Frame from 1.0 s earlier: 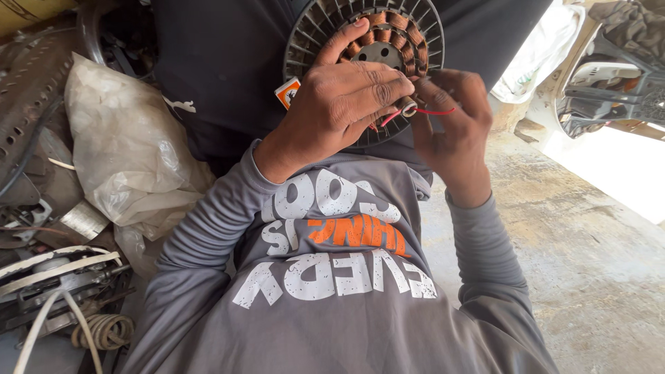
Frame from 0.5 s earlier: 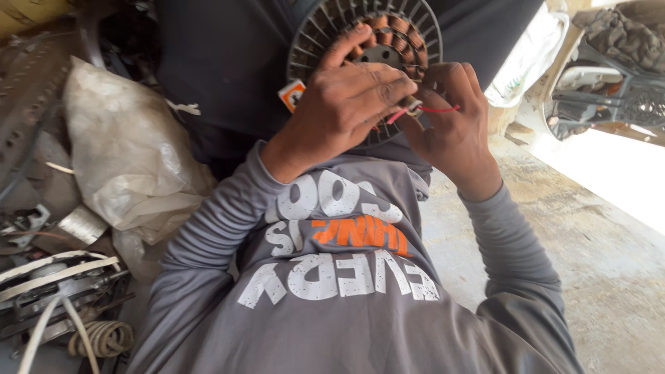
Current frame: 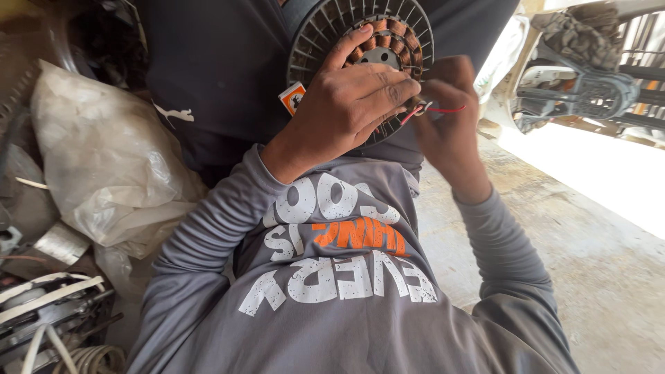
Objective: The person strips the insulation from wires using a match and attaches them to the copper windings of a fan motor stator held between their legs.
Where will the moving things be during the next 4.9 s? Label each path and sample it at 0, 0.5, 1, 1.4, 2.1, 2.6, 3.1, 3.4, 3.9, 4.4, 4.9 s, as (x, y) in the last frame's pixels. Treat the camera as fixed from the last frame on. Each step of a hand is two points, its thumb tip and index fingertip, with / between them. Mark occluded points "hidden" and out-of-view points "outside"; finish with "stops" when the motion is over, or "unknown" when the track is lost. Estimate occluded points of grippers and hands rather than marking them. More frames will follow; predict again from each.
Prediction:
fan motor stator with copper windings: (378, 65) (377, 71) (376, 70) (380, 69) (381, 70) (386, 69) (387, 70) (387, 69) (390, 68) (386, 72) (391, 69)
left hand: (407, 105)/(417, 87) (405, 104)/(417, 91) (403, 101)/(419, 91) (407, 102)/(421, 92) (405, 101)/(421, 93) (411, 101)/(428, 94) (411, 102)/(429, 91) stops
right hand: (411, 104)/(414, 89) (404, 111)/(409, 102) (403, 107)/(413, 97) (420, 98)/(434, 92) (424, 103)/(414, 105) (405, 107)/(412, 99) (421, 111)/(426, 109) (420, 107)/(421, 104) (415, 106)/(417, 99) (418, 115)/(414, 110) (418, 110)/(423, 97)

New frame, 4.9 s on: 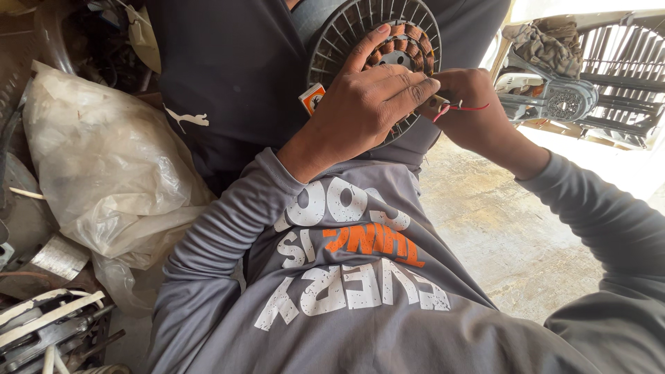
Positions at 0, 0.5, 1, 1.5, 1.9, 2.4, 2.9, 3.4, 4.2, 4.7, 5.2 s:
fan motor stator with copper windings: (393, 69) (391, 72) (390, 74) (387, 74) (388, 76) (393, 74) (392, 74) (388, 73) (410, 69) (410, 65) (411, 62)
left hand: (418, 96)/(435, 84) (417, 99)/(435, 85) (392, 115)/(397, 97) (364, 124)/(361, 110) (360, 128)/(357, 113) (359, 129)/(357, 112) (363, 130)/(361, 115) (400, 129)/(395, 126) (425, 105)/(421, 119) (429, 103)/(425, 114) (370, 109)/(357, 133)
right hand: (416, 107)/(421, 95) (418, 110)/(418, 105) (412, 108)/(412, 99) (419, 110)/(413, 106) (413, 108)/(412, 100) (417, 113)/(423, 96) (422, 112)/(428, 103) (418, 103)/(411, 91) (456, 101)/(447, 106) (452, 99)/(443, 98) (446, 97)/(450, 99)

